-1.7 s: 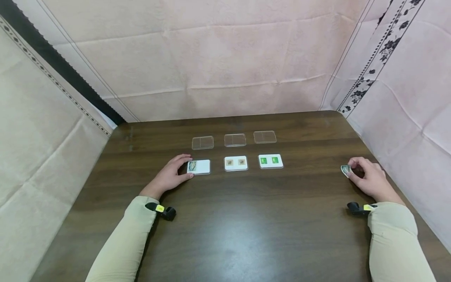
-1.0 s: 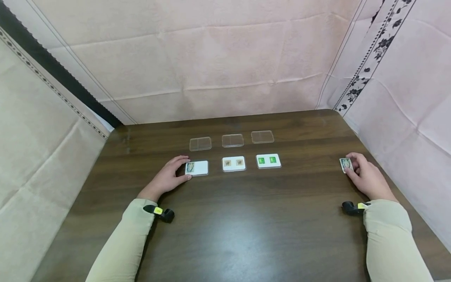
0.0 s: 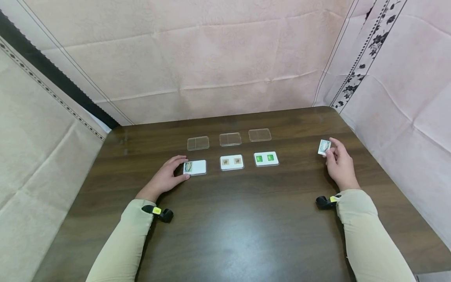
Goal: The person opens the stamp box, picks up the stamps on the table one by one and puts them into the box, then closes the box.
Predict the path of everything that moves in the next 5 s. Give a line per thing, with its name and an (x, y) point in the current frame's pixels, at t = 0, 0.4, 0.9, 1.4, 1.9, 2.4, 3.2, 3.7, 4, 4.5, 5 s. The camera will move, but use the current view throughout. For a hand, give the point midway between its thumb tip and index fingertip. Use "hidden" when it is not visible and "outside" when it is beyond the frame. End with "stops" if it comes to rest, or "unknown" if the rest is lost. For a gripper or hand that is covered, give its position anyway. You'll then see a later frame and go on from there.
small stamp with olive oval picture: (324, 147) (312, 145) (288, 144) (267, 146) (248, 150) (229, 154) (203, 162) (201, 164) stops
right hand: (327, 144) (316, 142) (291, 142) (269, 143) (250, 147) (230, 151) (202, 159) stops

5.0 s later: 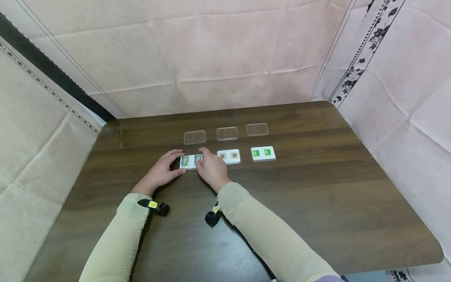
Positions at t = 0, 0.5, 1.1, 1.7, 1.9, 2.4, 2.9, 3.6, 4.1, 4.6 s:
clear plastic lid: (195, 137) (195, 137) (195, 137) (194, 138) (194, 139) (191, 140) (189, 145) (190, 158) (190, 162) (189, 163)
left hand: (184, 162) (183, 160) (177, 137) (183, 139) (184, 139) (184, 140) (182, 146) (180, 157) (180, 162) (180, 164)
right hand: (197, 155) (197, 154) (199, 136) (197, 138) (197, 138) (196, 140) (192, 145) (192, 154) (192, 159) (191, 161)

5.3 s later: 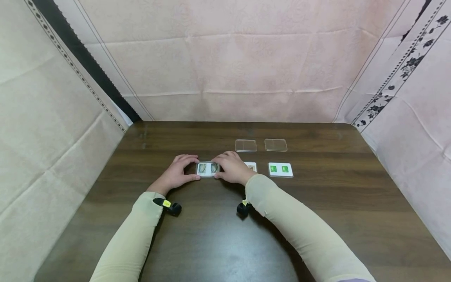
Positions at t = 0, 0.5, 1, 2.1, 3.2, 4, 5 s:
white stamp box with olive stamps: (208, 170) (208, 170) (209, 170) (205, 161) stops
clear plastic lid: (208, 168) (209, 169) (209, 169) (205, 160) stops
clear plastic lid: (246, 146) (246, 146) (246, 146) (246, 146) (246, 146) (245, 149) (245, 161)
left hand: (199, 169) (200, 169) (199, 170) (196, 161) (228, 140) (237, 149) (236, 161)
right hand: (210, 169) (211, 170) (212, 171) (209, 161) (251, 142) (249, 149) (249, 162)

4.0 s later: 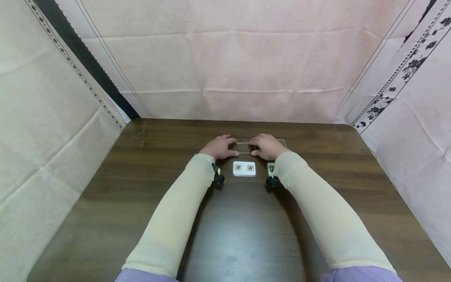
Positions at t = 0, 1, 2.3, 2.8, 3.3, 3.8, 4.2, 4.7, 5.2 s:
clear plastic lid: (245, 148) (245, 161) (246, 168) (246, 169) (246, 170) (245, 161) (245, 161) (245, 161) (251, 164)
left hand: (236, 148) (236, 161) (236, 167) (235, 168) (235, 168) (235, 162) (235, 162) (235, 161) (244, 148)
right hand: (248, 148) (249, 162) (249, 168) (249, 170) (248, 171) (248, 164) (248, 164) (248, 164) (271, 144)

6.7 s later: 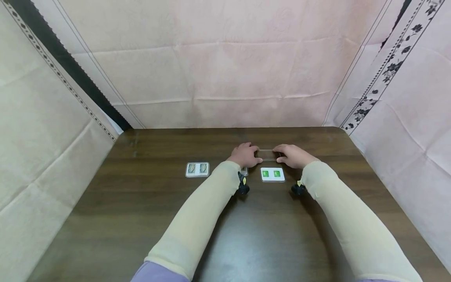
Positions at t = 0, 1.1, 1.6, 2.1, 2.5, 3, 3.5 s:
clear plastic lid: (268, 155) (273, 168) (272, 172) (274, 173) (274, 172) (274, 169) (274, 166)
left hand: (259, 154) (263, 167) (263, 170) (263, 174) (263, 174) (264, 171) (264, 167)
right hand: (273, 155) (279, 168) (278, 171) (278, 174) (279, 174) (279, 170) (279, 167)

